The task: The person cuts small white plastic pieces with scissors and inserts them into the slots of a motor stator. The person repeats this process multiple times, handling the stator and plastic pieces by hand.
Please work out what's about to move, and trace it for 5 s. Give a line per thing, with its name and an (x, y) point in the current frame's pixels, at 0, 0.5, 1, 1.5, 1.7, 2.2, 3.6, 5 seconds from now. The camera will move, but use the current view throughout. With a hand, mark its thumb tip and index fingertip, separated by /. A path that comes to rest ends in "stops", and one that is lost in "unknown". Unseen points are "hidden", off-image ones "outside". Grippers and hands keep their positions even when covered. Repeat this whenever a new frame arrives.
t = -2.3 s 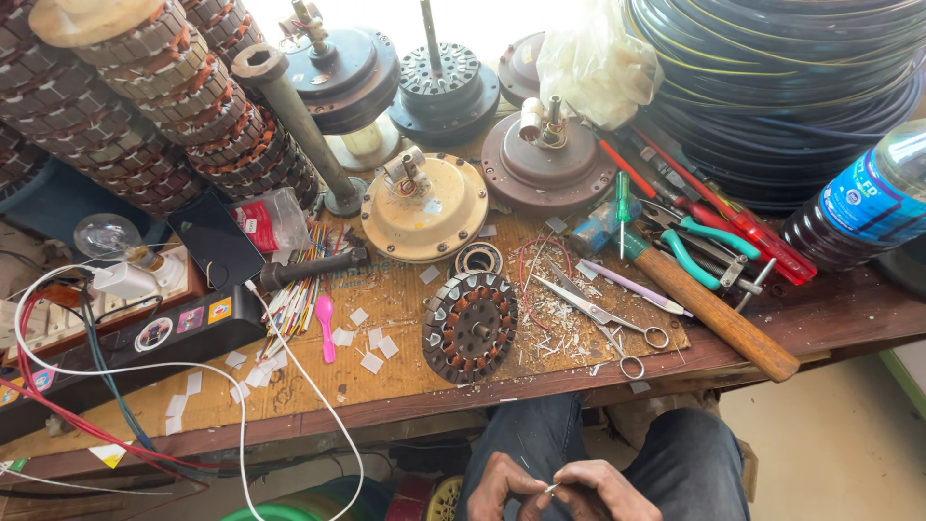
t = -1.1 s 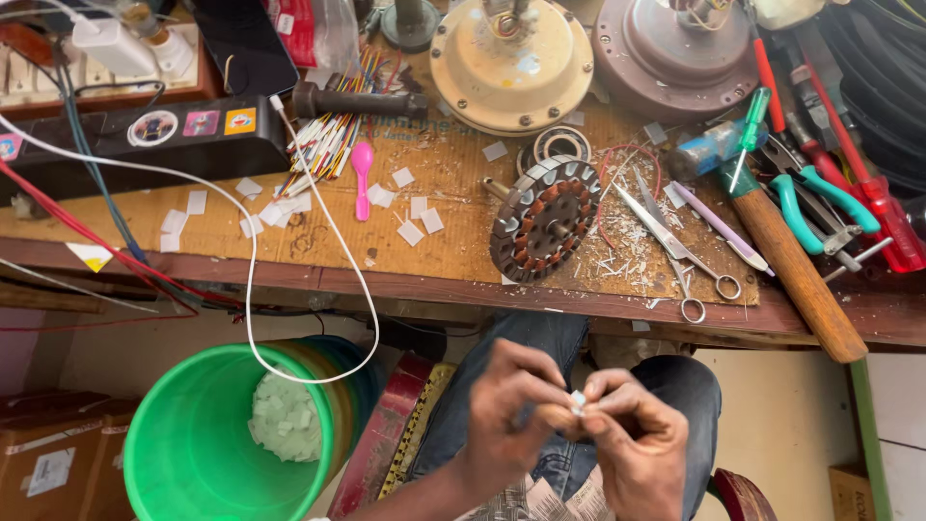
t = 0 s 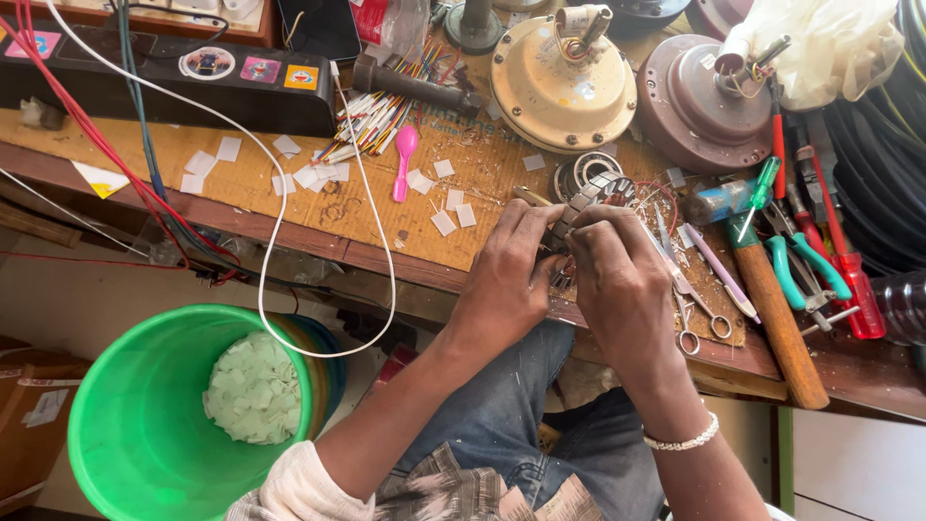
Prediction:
steel scissors: (680, 282) (680, 282) (680, 282) (680, 282) (680, 282) (680, 282) (544, 430) (515, 442)
small white plastic piece: (443, 221) (443, 221) (443, 221) (476, 270) (490, 291) (528, 384) (571, 374) (544, 382)
left hand: (557, 257)/(563, 204) (564, 264)/(564, 197) (536, 259)/(533, 196) (453, 226)/(441, 211) (486, 301)/(481, 283) (524, 388)/(523, 365) (572, 376)/(565, 352) (539, 371)/(541, 372)
right hand: (574, 238)/(581, 233) (595, 234)/(600, 220) (583, 234)/(588, 215) (588, 289)/(587, 275) (553, 341)/(546, 325) (531, 394)/(533, 383) outside/(492, 471) outside/(479, 509)

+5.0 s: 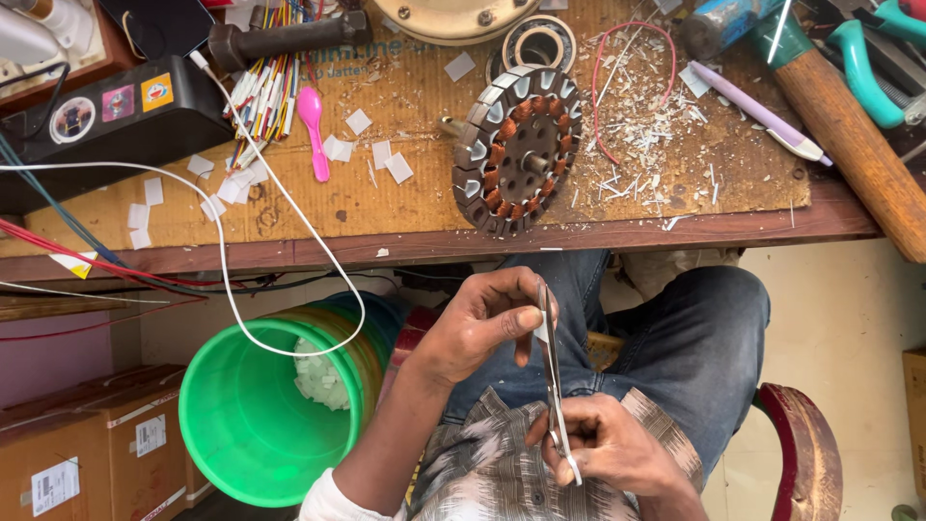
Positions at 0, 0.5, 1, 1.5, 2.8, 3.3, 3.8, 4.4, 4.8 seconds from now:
steel scissors: (553, 379) (613, 378) (688, 350) (715, 365) (544, 387) (541, 385) (537, 380) (549, 387) (557, 400)
small white plastic piece: (543, 327) (531, 312) (563, 339) (594, 365) (521, 327) (517, 324) (515, 320) (524, 330) (524, 348)
left hand: (535, 316)/(543, 312) (523, 299)/(531, 295) (558, 374)/(622, 338) (601, 375)/(604, 359) (519, 330)/(531, 316) (516, 328)/(524, 314) (510, 320)/(523, 304) (523, 336)/(534, 323) (523, 357)/(534, 347)
right hand: (551, 475)/(534, 447) (579, 463)/(557, 441) (600, 362)/(605, 346) (611, 378)/(625, 348) (552, 502)/(530, 462) (543, 493)/(516, 437) (542, 481)/(519, 431) (552, 485)/(546, 453) (564, 492)/(566, 456)

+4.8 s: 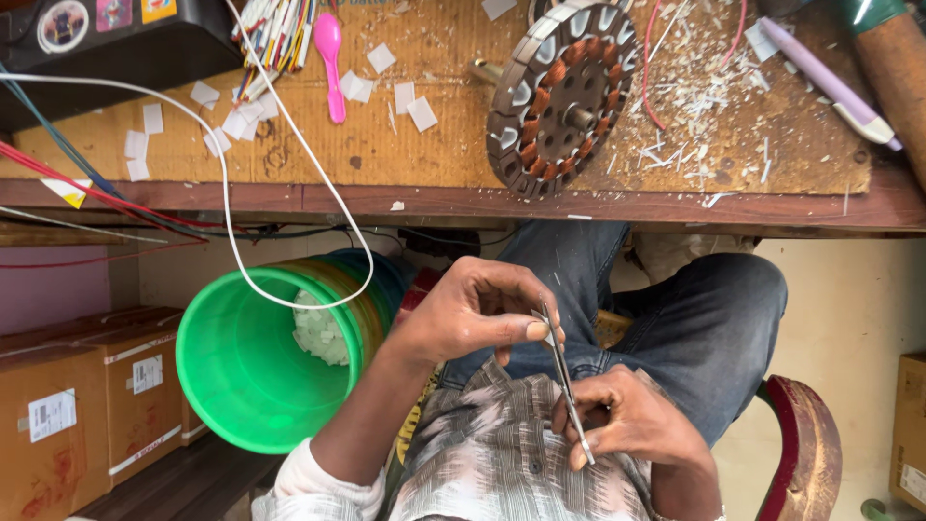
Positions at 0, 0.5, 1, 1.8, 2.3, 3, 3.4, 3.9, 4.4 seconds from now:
round motor stator with copper windings: (561, 98) (561, 98) (561, 98) (561, 98) (561, 98) (561, 98) (561, 98) (561, 98) (545, 53)
steel scissors: (564, 376) (601, 364) (811, 123) (762, 122) stops
small white plastic piece: (543, 321) (564, 307) (574, 306) (615, 327) (611, 319) (626, 333) (624, 339) (607, 236) (519, 75)
left hand: (540, 330)/(552, 321) (552, 305)/(553, 297) (565, 305)/(582, 297) (608, 331)/(602, 320) (608, 323)/(596, 316) (640, 363)/(638, 338) (638, 356)/(598, 354) (547, 239)/(536, 226) (516, 121)/(492, 12)
right hand: (565, 467)/(567, 432) (603, 443)/(597, 408) (824, 206)/(884, 157) (612, 333)/(621, 324) (614, 321)/(621, 305) (629, 307)/(638, 300) (623, 367)/(643, 340) (609, 252)/(628, 252) (530, 86)/(537, 76)

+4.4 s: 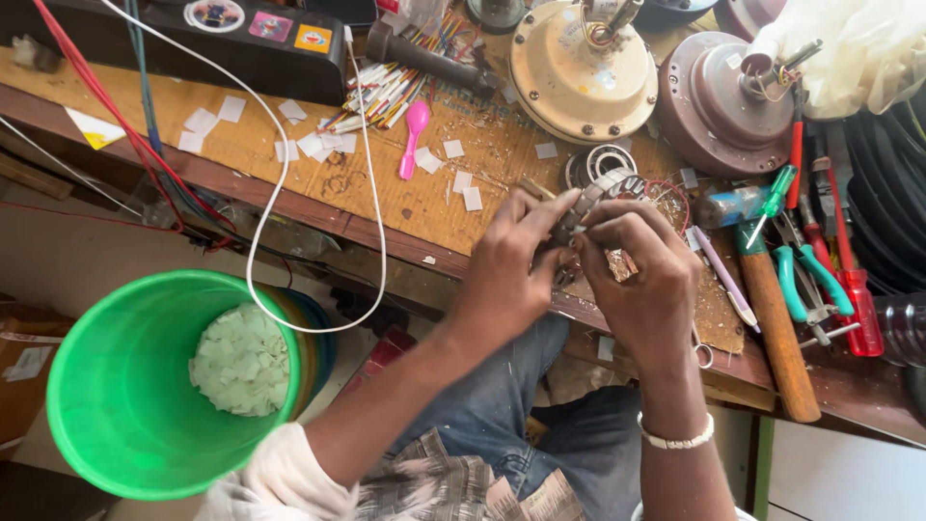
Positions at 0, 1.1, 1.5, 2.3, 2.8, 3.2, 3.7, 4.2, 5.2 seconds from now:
steel scissors: (694, 311) (694, 311) (694, 311) (694, 311) (694, 311) (672, 363) (540, 445) (528, 441) (690, 469)
small white plastic piece: hidden hidden hidden (558, 367) (566, 377) (563, 374) (559, 385) (541, 376) (540, 369)
left hand: (557, 255)/(574, 189) (574, 227)/(564, 191) (565, 230)/(562, 185) (559, 383)/(562, 356) (563, 381)/(570, 376) (562, 378)/(563, 354) (558, 386)/(568, 351) (542, 377)/(547, 371) (530, 371)/(554, 363)
right hand: (581, 239)/(593, 236) (609, 313)/(611, 304) (537, 305)/(546, 279) (560, 374)/(567, 368) (709, 378)/(730, 369) (655, 418)/(695, 380) outside/(482, 496) outside/(481, 492) (624, 514)/(599, 459)

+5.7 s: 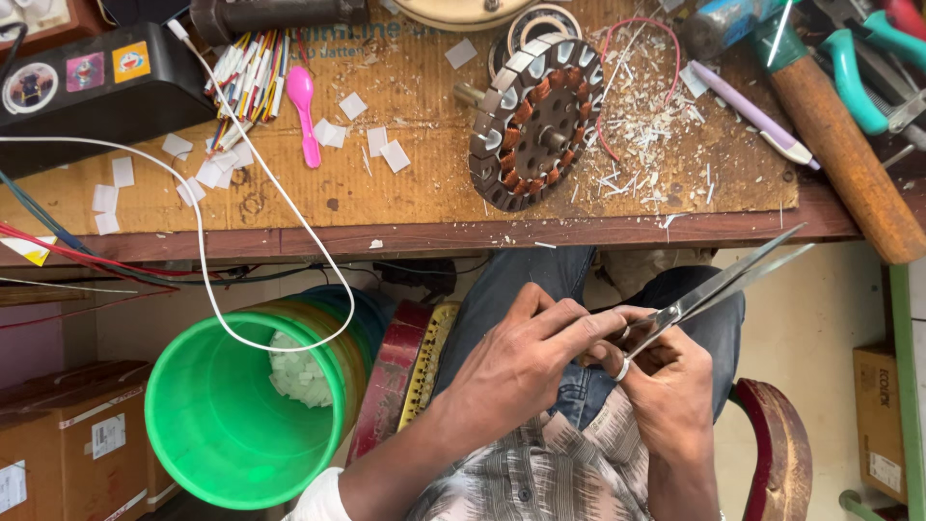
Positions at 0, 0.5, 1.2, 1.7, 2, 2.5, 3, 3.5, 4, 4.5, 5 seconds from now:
steel scissors: (671, 314) (689, 337) (537, 379) (553, 378) (549, 377) (543, 388) (543, 388) (769, 210) (684, 145) stops
small white plastic piece: (558, 319) (581, 339) (527, 305) (528, 312) (523, 312) (517, 331) (511, 340) (557, 304) (575, 318) (585, 339) (580, 324)
left hand: (572, 352)/(631, 313) (596, 353)/(597, 340) (525, 312)/(541, 257) (526, 314)/(540, 299) (519, 315)/(531, 310) (512, 337)/(523, 321) (509, 338)/(511, 320) (552, 300)/(557, 293) (563, 322)/(576, 307) (572, 344)/(574, 331) (575, 327)/(567, 329)
right hand: (596, 347)/(609, 319) (599, 353)/(615, 324) (579, 489)/(510, 430) (586, 473)/(520, 428) (580, 476)/(520, 425) (562, 479)/(536, 441) (571, 471)/(558, 443) (759, 267)/(820, 220) (667, 299)/(667, 254) (587, 356)/(601, 346) (592, 325)/(603, 314)

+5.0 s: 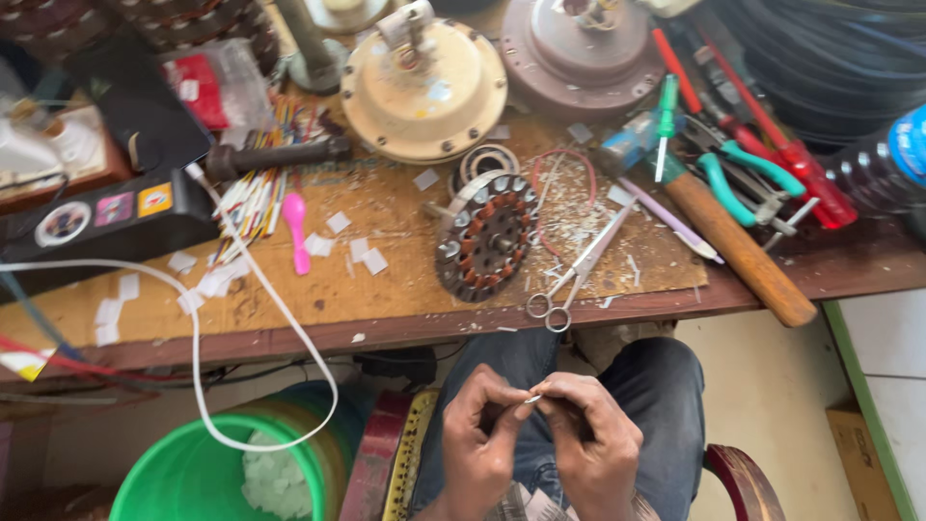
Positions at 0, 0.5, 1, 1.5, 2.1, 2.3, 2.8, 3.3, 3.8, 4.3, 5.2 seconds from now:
round motor stator with copper windings: (488, 236) (488, 236) (488, 236) (490, 216) (482, 227) (487, 226) stops
steel scissors: (583, 266) (583, 266) (583, 266) (583, 266) (583, 266) (583, 266) (583, 266) (583, 266) (583, 266) (583, 266) (602, 271)
small white plastic piece: (532, 399) hidden hidden hidden (454, 246) (465, 233) hidden hidden hidden hidden hidden
left hand: (529, 403)/(522, 405) (541, 473)/(519, 455) (516, 420)/(514, 420) (466, 277)/(441, 237) (455, 273)/(434, 218) (461, 272)/(435, 219) (462, 279)/(434, 217) (453, 270)/(431, 240) (450, 249)/(427, 244) (456, 261)/(431, 236) (382, 262)/(362, 244)
right hand: (543, 400)/(549, 389) (543, 441)/(554, 432) (535, 413)/(546, 406) (466, 259)/(470, 253) (466, 243)/(460, 229) (480, 236)/(484, 220) (471, 242)/(462, 230) (466, 253)/(459, 235) (496, 270)/(486, 253) (534, 263)/(526, 251) (609, 330)/(621, 279)

